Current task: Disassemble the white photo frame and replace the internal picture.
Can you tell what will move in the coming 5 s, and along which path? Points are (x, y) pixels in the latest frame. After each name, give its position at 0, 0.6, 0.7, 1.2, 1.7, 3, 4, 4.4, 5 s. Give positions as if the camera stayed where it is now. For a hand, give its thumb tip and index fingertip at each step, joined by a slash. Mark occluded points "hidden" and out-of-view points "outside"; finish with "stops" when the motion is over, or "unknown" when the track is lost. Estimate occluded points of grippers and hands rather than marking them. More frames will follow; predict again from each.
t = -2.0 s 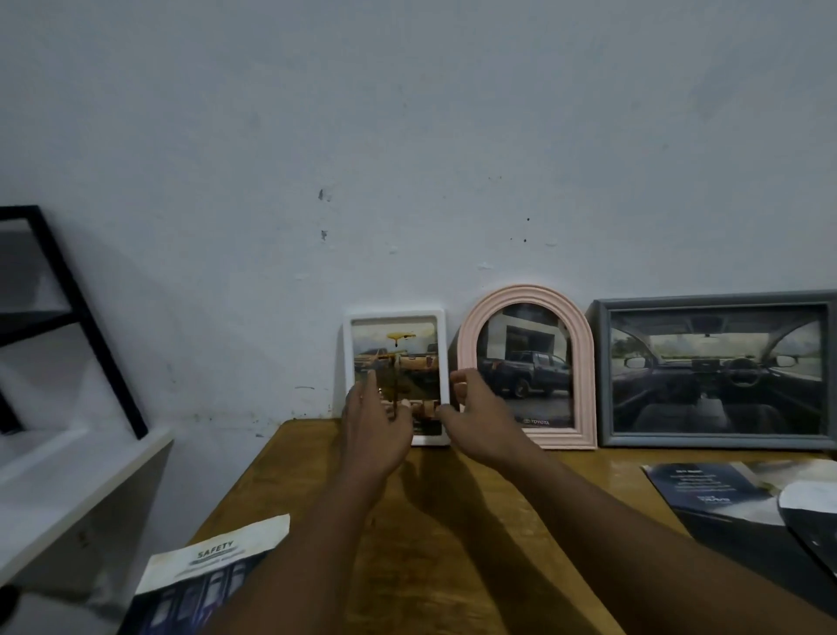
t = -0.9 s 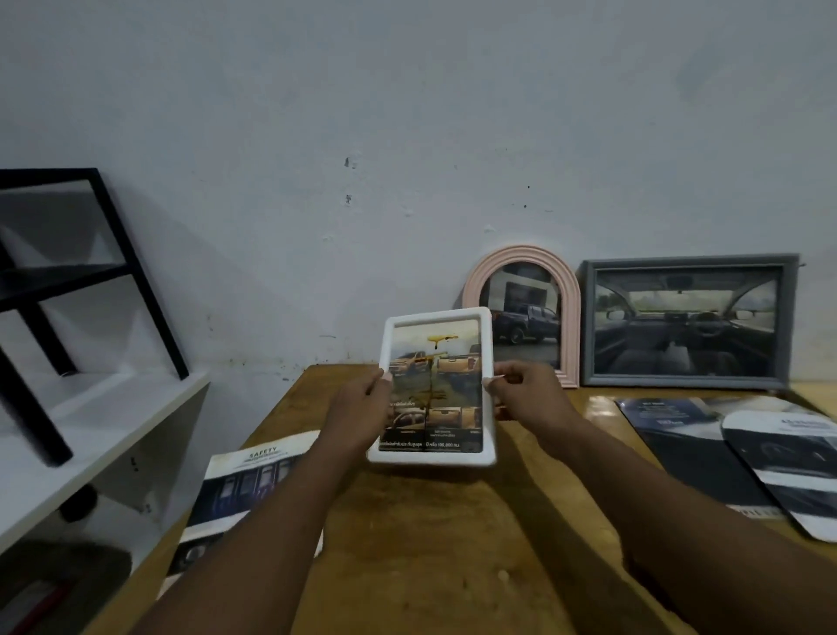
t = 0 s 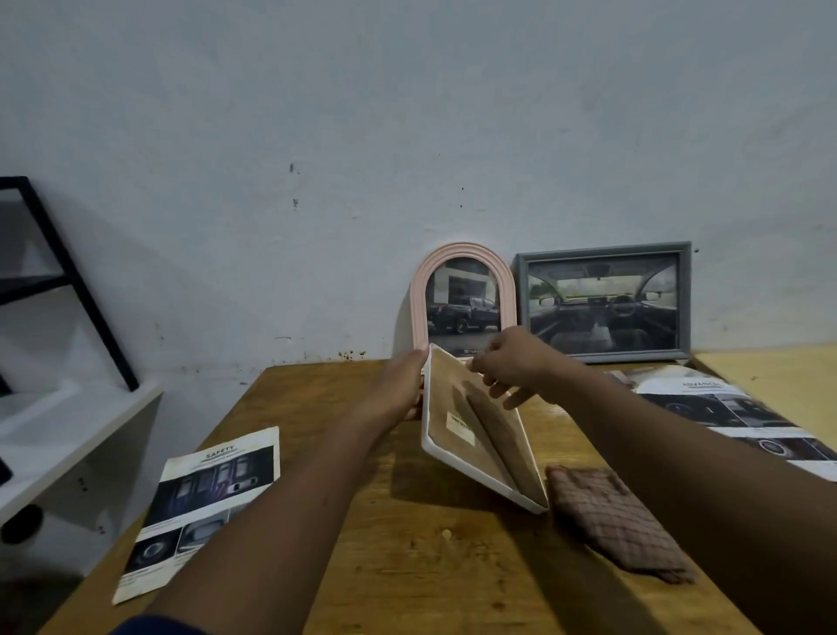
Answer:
white photo frame: (481, 432) (466, 450) (466, 447) (459, 443) (446, 456) (446, 456) (446, 456) (442, 431) (463, 436)
brown backing board with stand: (481, 429) (472, 462) (472, 462) (472, 466) (467, 435) (490, 582) (479, 571) stops
"Double Cab" car picture: hidden hidden hidden hidden hidden (455, 428) (448, 413) (439, 404) (440, 399)
left hand: (424, 340)/(445, 360) (424, 394)/(407, 400) (428, 396)/(411, 388) (431, 400)/(405, 390) (418, 377)/(397, 368) (448, 533)/(416, 513) (408, 429)/(409, 408) (408, 425)/(410, 412) (411, 420)/(410, 402)
right hand: (472, 364)/(478, 374) (473, 415)/(486, 389) (469, 414)/(485, 389) (443, 410)/(485, 384) (444, 378)/(488, 350) (493, 460)/(514, 452) (446, 437)/(484, 393) (446, 432)/(475, 372) (475, 380)/(480, 383)

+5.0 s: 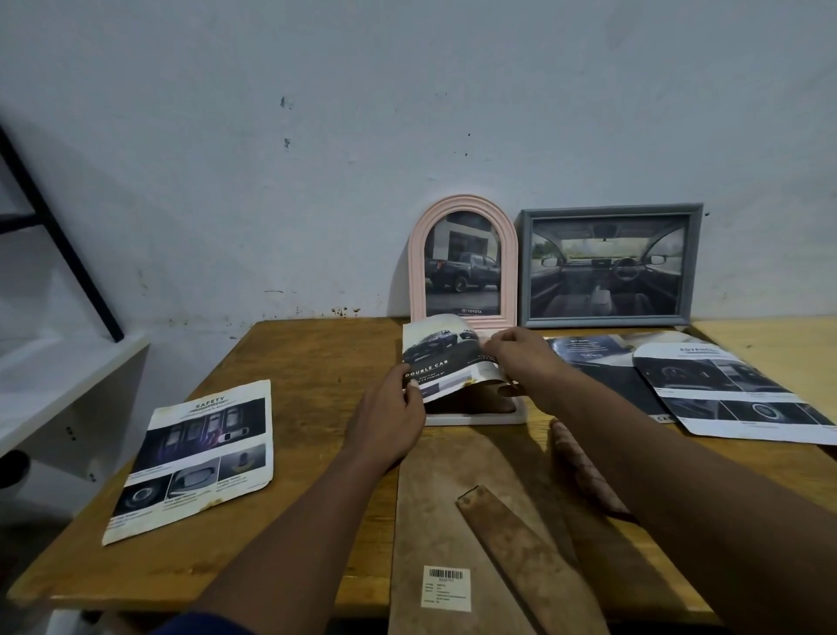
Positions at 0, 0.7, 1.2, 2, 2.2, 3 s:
white photo frame: (468, 395) (465, 378) stops
"Double Cab" car picture: (447, 357) (611, 342) (635, 372) (550, 374) stops
"Safety" car picture: (196, 458) (196, 458) (196, 458) (207, 450) (209, 446) (293, 376)
left hand: (414, 379)/(412, 361) (503, 380)/(492, 353) (479, 371)/(471, 354) (166, 455)/(149, 444) (183, 451)/(166, 434) (226, 361)/(233, 334)
right hand: (481, 340)/(486, 344) (640, 340)/(657, 314) (583, 360)/(599, 338) (223, 457)/(251, 402) (237, 446)/(251, 392) (332, 369)/(346, 332)

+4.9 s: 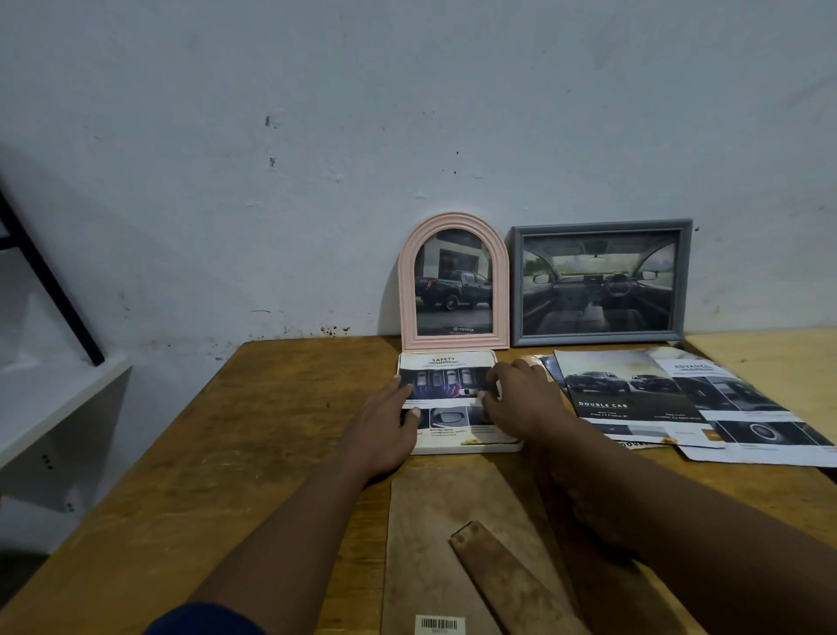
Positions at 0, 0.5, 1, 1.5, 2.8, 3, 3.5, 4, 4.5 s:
white photo frame: (456, 403) (456, 403) (456, 403) (456, 403) (455, 416) (457, 414) (456, 412) (465, 413) (472, 419)
brown backing board with stand: (473, 546) (473, 546) (473, 546) (471, 550) (454, 402) (457, 409) (453, 408) (462, 411) (472, 422)
left hand: (416, 409)/(409, 379) (423, 417)/(410, 389) (426, 415)/(411, 385) (407, 412)/(396, 382) (391, 377)/(385, 358) (409, 393)/(404, 373) (423, 391)/(410, 366) (422, 396)/(414, 368) (429, 390)/(425, 381)
right hand: (478, 395)/(486, 376) (525, 427)/(524, 412) (520, 432)/(520, 418) (432, 529)/(453, 475) (425, 363)/(441, 350) (430, 373)/(443, 365) (441, 385)/(453, 366) (447, 390)/(459, 370) (452, 383)/(466, 375)

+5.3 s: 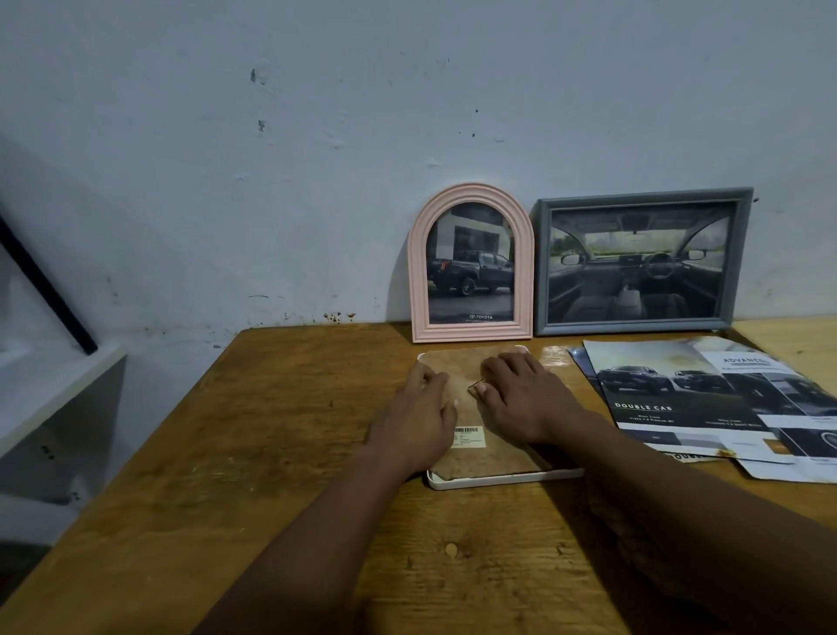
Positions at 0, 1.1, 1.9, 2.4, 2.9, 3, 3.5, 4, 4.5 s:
white photo frame: (497, 419) (498, 422) (506, 388) (455, 377) (489, 418) (491, 417) (494, 419) (493, 418) (485, 418)
brown backing board with stand: (493, 416) (495, 420) (509, 386) hidden hidden hidden hidden hidden hidden
"Safety" car picture: hidden hidden hidden (457, 376) (489, 418) (491, 417) (494, 419) (493, 418) (481, 441)
red checkered cloth: (634, 543) (634, 543) (634, 543) (634, 543) (634, 543) (634, 543) (647, 536) (595, 410) (442, 389)
left hand: (458, 397)/(447, 370) (468, 385)/(453, 360) (486, 345)/(490, 367) (439, 311)/(441, 325) (458, 401)/(431, 373) (457, 405)/(428, 374) (468, 450)/(436, 404) (445, 398)/(426, 356) (435, 381)/(405, 332)
right hand: (479, 383)/(483, 367) (489, 373)/(492, 363) (559, 304)/(547, 304) (480, 289)/(480, 293) (528, 397)/(523, 362) (539, 399)/(532, 367) (613, 532)/(601, 491) (569, 351)/(558, 347) (432, 377)/(422, 365)

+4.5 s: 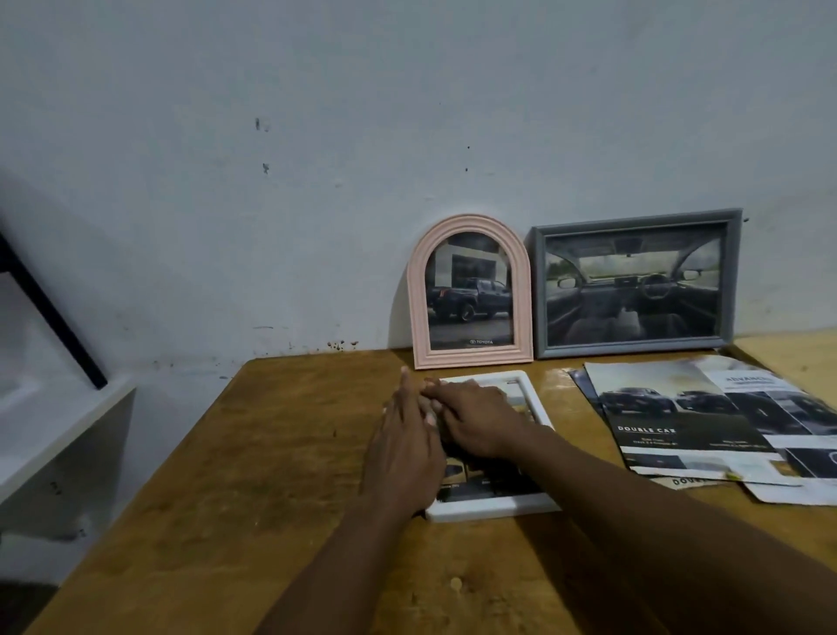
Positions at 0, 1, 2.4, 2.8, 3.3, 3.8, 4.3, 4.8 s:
"Safety" car picture: (481, 469) (488, 473) (487, 444) (492, 447) (485, 444) (474, 433) (483, 432) (499, 444)
red checkered cloth: (442, 416) (461, 428) (550, 483) (512, 403) (558, 493) (497, 534) (504, 529) (474, 445)
left hand: (435, 408)/(403, 361) (437, 411)/(406, 376) (434, 414)/(423, 391) (441, 420)/(428, 398) (439, 414)/(426, 403) (427, 392)/(443, 404) (491, 501)/(483, 465) (459, 415)/(442, 387)
right hand: (431, 405)/(421, 392) (472, 442)/(451, 413) (567, 484)/(537, 473) (512, 389)/(505, 377) (554, 505)/(534, 457) (507, 433)/(491, 407) (536, 446)/(526, 422) (534, 446)/(523, 429)

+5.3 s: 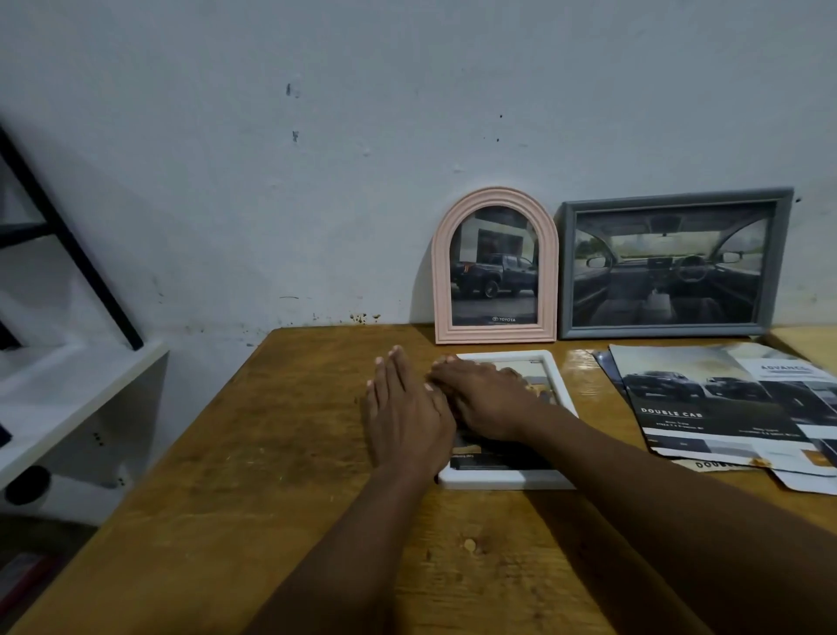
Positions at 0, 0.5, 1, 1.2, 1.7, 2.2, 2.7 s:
white photo frame: (507, 422) (514, 420) (520, 428) (518, 427) (515, 423) (508, 421) (394, 299)
"Safety" car picture: (504, 448) (511, 423) (517, 428) (515, 427) (515, 423) (508, 421) (394, 299)
red checkered cloth: (451, 382) (500, 362) (538, 368) (548, 372) (703, 548) (632, 535) (632, 535)
left hand: (430, 381)/(394, 343) (453, 394)/(433, 339) (458, 386)/(436, 345) (459, 389)/(443, 346) (458, 396)/(447, 366) (472, 399)/(461, 375) (373, 334)/(321, 286)
right hand: (436, 388)/(429, 379) (508, 372)/(508, 358) (541, 368)/(538, 358) (553, 368)/(550, 346) (640, 460)/(617, 449) (541, 394)/(555, 398) (437, 332)/(449, 277)

